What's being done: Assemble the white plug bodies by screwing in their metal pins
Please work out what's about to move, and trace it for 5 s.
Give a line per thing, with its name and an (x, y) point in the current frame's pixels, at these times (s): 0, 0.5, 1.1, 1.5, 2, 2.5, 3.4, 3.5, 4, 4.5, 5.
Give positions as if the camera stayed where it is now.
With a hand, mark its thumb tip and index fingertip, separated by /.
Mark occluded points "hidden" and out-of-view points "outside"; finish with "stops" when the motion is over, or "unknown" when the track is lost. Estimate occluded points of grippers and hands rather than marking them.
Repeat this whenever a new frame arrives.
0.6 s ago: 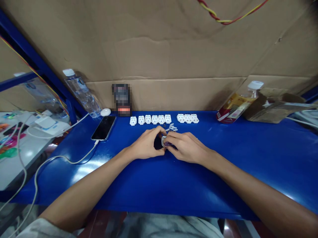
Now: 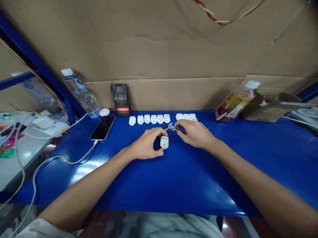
purple screwdriver: (181, 130) (183, 131) (185, 125) (192, 117) (194, 113) (199, 105) (176, 125) (176, 124) (173, 127) stops
white plug body: (164, 142) (165, 143) (166, 140) (174, 115) stops
white plug body: (179, 117) (179, 117) (179, 117) (179, 117) (179, 117) (174, 122) (163, 137) stops
left hand: (163, 150)/(169, 139) (164, 149)/(169, 139) (166, 146)/(168, 134) (172, 120)/(175, 109) (177, 123)/(179, 111) (175, 129)/(180, 114) (165, 143)/(167, 134) (165, 143)/(167, 134) (167, 143)/(166, 137) (168, 143)/(170, 133) (167, 144)/(169, 135)
right hand: (180, 131)/(176, 129) (180, 131)/(177, 131) (182, 126)/(175, 124) (189, 118)/(184, 117) (189, 114)/(184, 110) (197, 108)/(192, 101) (172, 132)/(175, 121) (171, 132)/(174, 122) (170, 133)/(168, 120) (171, 135)/(169, 118) (171, 135)/(169, 122)

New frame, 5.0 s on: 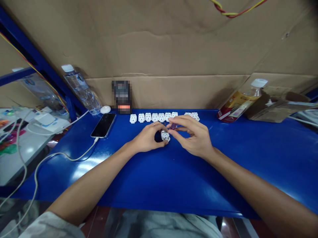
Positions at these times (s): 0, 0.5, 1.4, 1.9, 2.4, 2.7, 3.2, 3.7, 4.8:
purple screwdriver: (173, 126) (173, 125) (173, 126) (181, 122) (174, 136) (175, 137) (182, 120) (176, 124) (170, 126)
left hand: (168, 142)/(169, 133) (167, 142)/(169, 133) (167, 142)/(170, 138) (168, 143)/(169, 138) (167, 141)/(164, 136) (167, 142)/(163, 137) (168, 142)/(166, 138) stops
right hand: (172, 133)/(170, 120) (173, 132)/(170, 118) (172, 132)/(170, 119) (180, 128)/(178, 109) (171, 138)/(168, 141) (170, 138)/(168, 140) (178, 121)/(173, 114) (175, 129)/(175, 120) (170, 133)/(167, 120)

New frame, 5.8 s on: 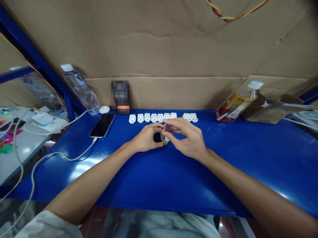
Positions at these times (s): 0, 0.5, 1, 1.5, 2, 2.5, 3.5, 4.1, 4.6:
purple screwdriver: (168, 128) (169, 128) (170, 127) (170, 128) (177, 121) (172, 139) (180, 128) stops
right hand: (167, 135)/(164, 123) (169, 134)/(164, 121) (170, 133)/(165, 120) (169, 133)/(165, 121) (177, 127)/(175, 111) (166, 140)/(167, 143) (178, 130)/(176, 129) (176, 129)/(175, 130) (180, 129)/(174, 130)

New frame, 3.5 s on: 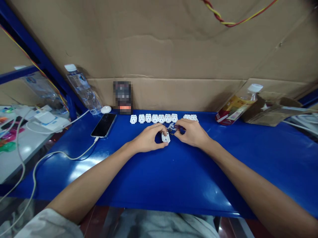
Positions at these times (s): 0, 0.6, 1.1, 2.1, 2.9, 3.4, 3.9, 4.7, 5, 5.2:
purple screwdriver: (180, 129) (180, 129) (181, 128) (198, 113) (201, 109) (199, 103) (180, 121) (177, 125) (178, 122) (175, 125)
white plug body: (165, 138) (166, 138) (165, 137) (172, 123) (177, 118) (181, 115) stops
white plug body: (187, 117) (187, 117) (187, 117) (187, 117) (185, 117) (168, 133) (167, 136) stops
left hand: (167, 143)/(167, 138) (167, 143)/(168, 137) (167, 143)/(167, 137) (174, 129)/(173, 120) (184, 123)/(188, 111) (169, 139)/(172, 127) (169, 143)/(172, 132) stops
right hand: (178, 131)/(176, 130) (176, 129)/(175, 130) (180, 129)/(174, 130) (193, 113)/(188, 111) (199, 109)/(193, 105) (195, 106)/(194, 101) (177, 127)/(178, 116) (173, 128)/(175, 118) (176, 128)/(173, 115) (173, 131)/(171, 117)

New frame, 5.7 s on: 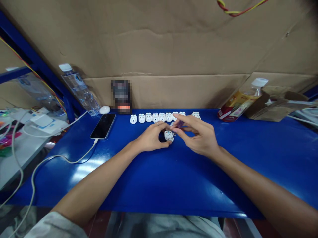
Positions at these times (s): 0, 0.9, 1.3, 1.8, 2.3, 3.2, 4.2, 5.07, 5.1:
purple screwdriver: (179, 124) (177, 125) (177, 125) (177, 123) (179, 121) (179, 121) (180, 135) (187, 115) (188, 115)
left hand: (171, 142)/(173, 131) (171, 142)/(174, 131) (171, 141)/(172, 132) (171, 142)/(173, 130) (171, 142)/(173, 131) (171, 142)/(174, 129) (171, 141)/(167, 134) (171, 141)/(167, 138) (171, 141)/(167, 138)
right hand: (176, 131)/(175, 115) (176, 132)/(175, 118) (176, 132)/(174, 119) (177, 131)/(175, 116) (177, 129)/(176, 113) (177, 129)/(176, 114) (175, 137)/(171, 138) (185, 122)/(186, 111) (185, 122)/(187, 111)

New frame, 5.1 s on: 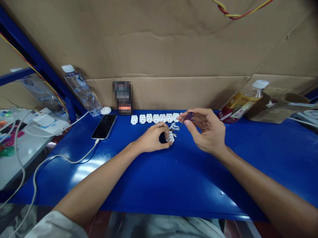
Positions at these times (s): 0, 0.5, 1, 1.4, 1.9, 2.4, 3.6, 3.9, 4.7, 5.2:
purple screwdriver: (188, 116) (179, 126) (177, 127) (176, 125) (173, 127) (174, 127) (175, 127) (174, 125) (175, 126) (174, 128)
left hand: (172, 142)/(168, 139) (171, 143)/(170, 139) (172, 143)/(170, 139) (172, 143)/(171, 139) (172, 143)/(172, 138) (172, 143)/(173, 138) (172, 144)/(173, 138) (172, 143)/(172, 139) (172, 143)/(174, 136) (172, 143)/(172, 137)
right hand: (186, 123)/(188, 112) (176, 133)/(179, 120) (174, 133)/(176, 121) (172, 129)/(174, 117) (172, 134)/(170, 119) (173, 134)/(173, 119) (175, 134)/(172, 119) (175, 132)/(172, 118) (175, 133)/(173, 117) (173, 135)/(169, 121)

